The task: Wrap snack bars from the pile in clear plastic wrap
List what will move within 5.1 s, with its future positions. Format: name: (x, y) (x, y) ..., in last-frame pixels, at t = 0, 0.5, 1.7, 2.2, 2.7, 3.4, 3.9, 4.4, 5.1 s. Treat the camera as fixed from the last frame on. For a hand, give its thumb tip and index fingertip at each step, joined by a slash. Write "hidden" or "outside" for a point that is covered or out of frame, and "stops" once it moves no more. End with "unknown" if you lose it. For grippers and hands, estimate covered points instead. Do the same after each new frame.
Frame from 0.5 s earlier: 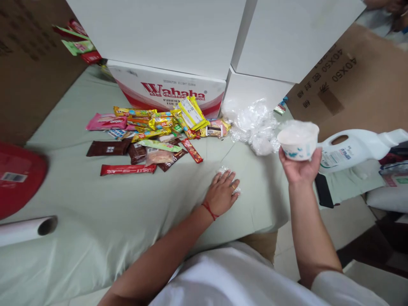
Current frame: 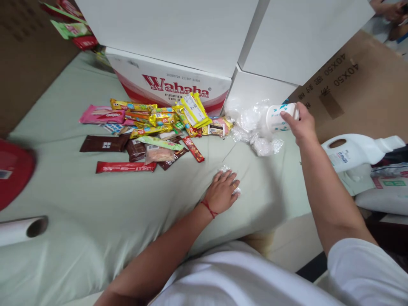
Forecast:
white paper cup with teal print: (294, 131) (288, 118) (258, 181) (306, 156) hidden hidden hidden hidden hidden
ball of crumpled plastic wrap: (269, 145) (244, 152) stops
clear plastic cup: (100, 55) (100, 55) (100, 55) (100, 55) (100, 55) (100, 55) (100, 55) (105, 63) (72, 105)
bunch of red and green snack bars: (71, 25) (71, 25) (71, 25) (71, 25) (71, 25) (71, 25) (71, 25) (75, 31) (16, 64)
left hand: (238, 193)/(239, 184) (237, 193)/(239, 184) (237, 192)/(239, 184) (237, 192)/(239, 184) (238, 192)/(240, 182) (203, 176)/(209, 176) (89, 81)/(91, 70) (114, 75)/(113, 67) (82, 124)/(91, 127)

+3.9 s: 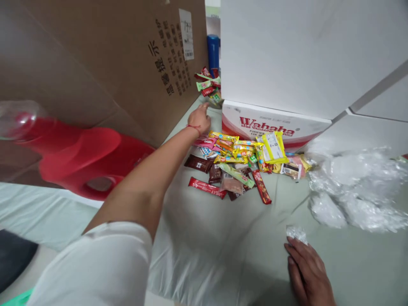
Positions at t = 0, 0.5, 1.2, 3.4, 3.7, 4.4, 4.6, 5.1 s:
clear plastic wrap sheet: (296, 235) (295, 231) (296, 233) (276, 245) (281, 248) (292, 265) (296, 267) (288, 267)
clear plastic cup: (215, 99) (214, 103) (197, 139) outside outside outside stops
bunch of red and green snack bars: (208, 83) (206, 86) (183, 116) (226, 155) stops
left hand: (204, 117)/(206, 110) (216, 110)/(216, 104) (195, 149)/(197, 150) (264, 277)/(286, 273) (267, 271)/(279, 272) (278, 291)/(292, 298) (279, 305)/outside (296, 272)/(285, 272)
right hand: (289, 259)/(281, 242) (291, 258)/(283, 244) (292, 257)/(286, 246) outside outside (316, 269)/(300, 260) (313, 268)/(306, 260) (299, 287)/(292, 281)

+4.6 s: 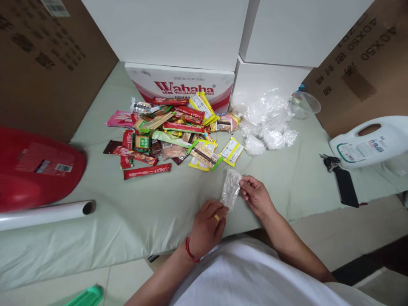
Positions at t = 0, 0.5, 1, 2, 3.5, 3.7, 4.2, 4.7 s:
clear plastic wrap sheet: (231, 189) (223, 189) (229, 205) (223, 185) (219, 185) (217, 186) (218, 189) (216, 190)
left hand: (223, 216)/(231, 213) (227, 189)/(223, 195) (216, 197)/(213, 200) (219, 193)/(219, 204) (208, 186)/(204, 195) (208, 188)/(205, 197) (203, 192)/(199, 200) (202, 200)/(199, 195)
right hand: (238, 182)/(240, 183) (231, 197)/(228, 197) (237, 189)/(240, 194) (226, 200)/(231, 201) (243, 194)/(244, 196) (225, 203)/(224, 195) (237, 186)/(239, 180) (230, 194)/(232, 193)

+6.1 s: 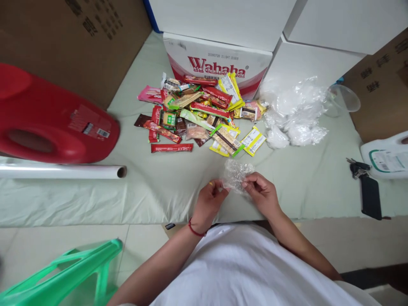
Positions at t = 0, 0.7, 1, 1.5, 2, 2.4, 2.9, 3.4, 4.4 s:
clear plastic wrap sheet: (236, 176) (240, 178) (241, 179) (234, 181) (244, 180) (241, 179) (237, 177) (235, 174) (237, 180)
left hand: (229, 188)/(224, 187) (237, 185)/(226, 192) (223, 186)/(214, 192) (218, 192)/(208, 174) (218, 174)/(217, 174) (217, 173)/(215, 179) (222, 179)/(219, 185) (201, 155)/(190, 141) (228, 180)/(229, 185)
right hand: (243, 184)/(243, 185) (255, 177)/(255, 179) (267, 174)/(269, 175) (262, 179)/(264, 179) (274, 183)/(278, 186) (277, 186)/(284, 175) (249, 170)/(257, 150) (266, 205)/(260, 204) (242, 194)/(241, 181)

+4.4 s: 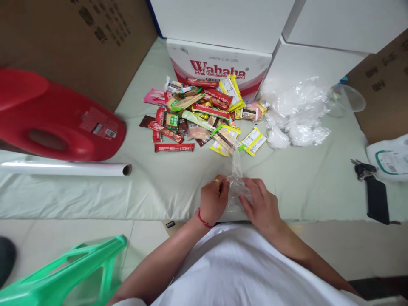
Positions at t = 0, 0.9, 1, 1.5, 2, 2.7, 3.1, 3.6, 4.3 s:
clear plastic wrap sheet: (236, 180) (241, 197) (237, 198) (229, 193) (226, 194) (231, 189) (232, 186) (238, 192) (236, 195)
left hand: (227, 180)/(228, 185) (208, 180)/(208, 192) (210, 180)/(210, 193) (214, 199)/(212, 186) (215, 183)/(212, 196) (198, 177)/(197, 190) (195, 180)/(195, 185) (204, 188)/(212, 180) (199, 169)/(200, 171)
right hand: (240, 193)/(239, 181) (269, 193)/(271, 189) (253, 203)/(256, 198) (235, 181)/(232, 182) (234, 182)/(232, 184) (262, 172)/(262, 175) (264, 170)/(263, 174) (263, 170)/(262, 172) (264, 171)/(265, 175)

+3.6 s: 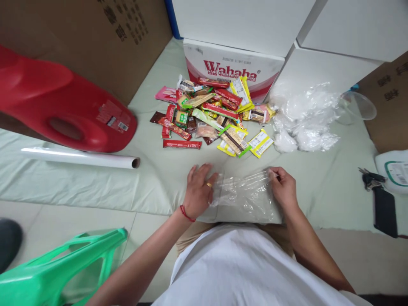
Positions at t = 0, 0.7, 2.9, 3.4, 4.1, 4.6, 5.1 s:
clear plastic wrap sheet: (243, 192) (241, 195) (247, 187) (238, 191) (240, 191) (238, 192) (235, 194)
yellow and white snack packet: (260, 144) (260, 144) (260, 144) (260, 144) (260, 143) (267, 147) (220, 177)
left hand: (209, 186)/(218, 178) (206, 166)/(207, 169) (230, 183)/(232, 172) (231, 189)/(230, 174) (223, 181)/(221, 165) (220, 178)/(221, 164) (212, 173)/(216, 159)
right hand: (270, 172)/(268, 174) (271, 173)/(270, 177) (210, 219)/(200, 217) (254, 180)/(253, 171) (270, 155)/(263, 141) (272, 157)/(264, 137) (227, 189)/(222, 169)

